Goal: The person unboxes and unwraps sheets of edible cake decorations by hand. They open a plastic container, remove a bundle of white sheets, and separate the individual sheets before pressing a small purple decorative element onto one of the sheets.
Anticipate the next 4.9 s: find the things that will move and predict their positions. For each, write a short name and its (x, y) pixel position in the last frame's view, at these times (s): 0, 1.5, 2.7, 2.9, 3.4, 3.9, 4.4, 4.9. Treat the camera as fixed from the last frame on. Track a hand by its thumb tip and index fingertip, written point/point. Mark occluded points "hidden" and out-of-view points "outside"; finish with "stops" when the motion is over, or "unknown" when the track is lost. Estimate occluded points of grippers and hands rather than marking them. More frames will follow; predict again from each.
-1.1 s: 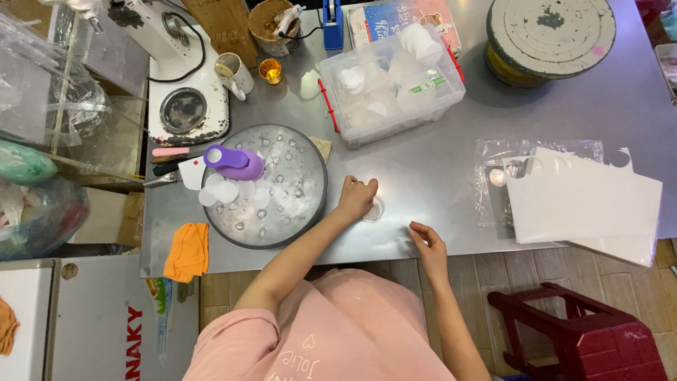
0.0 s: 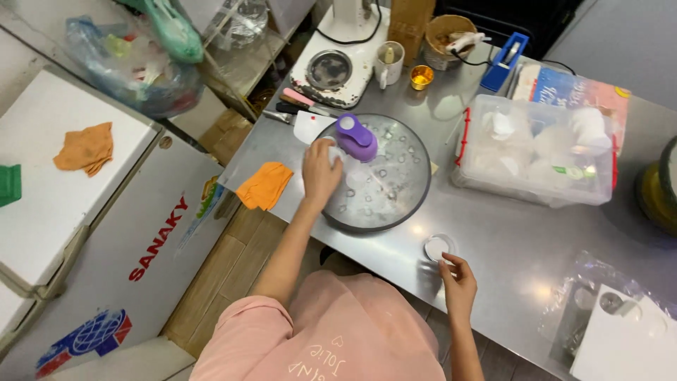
stack of white round sheets: (334, 156) (357, 213) (353, 204) (357, 205) (372, 214) (363, 212) (363, 201) (380, 204)
translucent white round sheet: (360, 178) (360, 178) (360, 178) (360, 178) (360, 178) (355, 171) (367, 179) (380, 174)
left hand: (343, 161)/(337, 147) (330, 148)/(319, 129) (337, 203)/(341, 180) (343, 201)/(347, 181) (354, 172)/(343, 147) (354, 163)/(348, 154) (355, 173)/(357, 168) (373, 164)/(367, 170)
right hand: (440, 261)/(442, 254) (366, 196)/(357, 188) (368, 192)/(362, 182) (367, 196)/(360, 189) (377, 200)/(376, 194) (369, 198)/(369, 193) (381, 191)/(369, 180) (371, 193)/(379, 184)

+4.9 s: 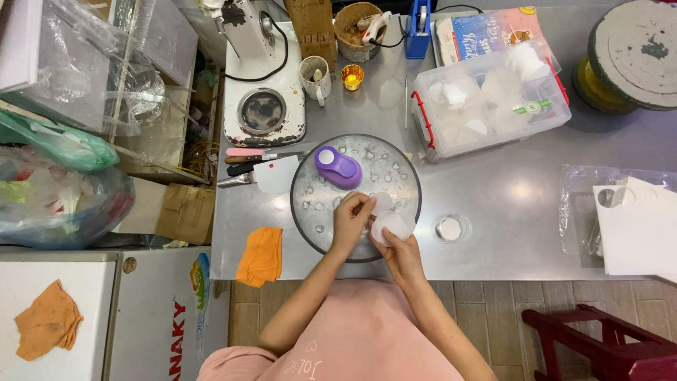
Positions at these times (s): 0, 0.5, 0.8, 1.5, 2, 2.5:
stack of white round sheets: (392, 228) (485, 221) (492, 215) (513, 230) (516, 238) (587, 226)
translucent white round sheet: (381, 202) (285, 223) hidden hidden hidden hidden
left hand: (374, 201)/(371, 209) (279, 217)/(278, 216) (296, 215)/(284, 210) (512, 268)/(535, 191) (526, 229)/(514, 220) (487, 214)/(494, 202)
right hand: (386, 228)/(386, 213) (485, 220)/(473, 205) (493, 215)/(476, 200) (510, 229)/(481, 218) (513, 237)/(489, 227) (588, 219)/(564, 210)

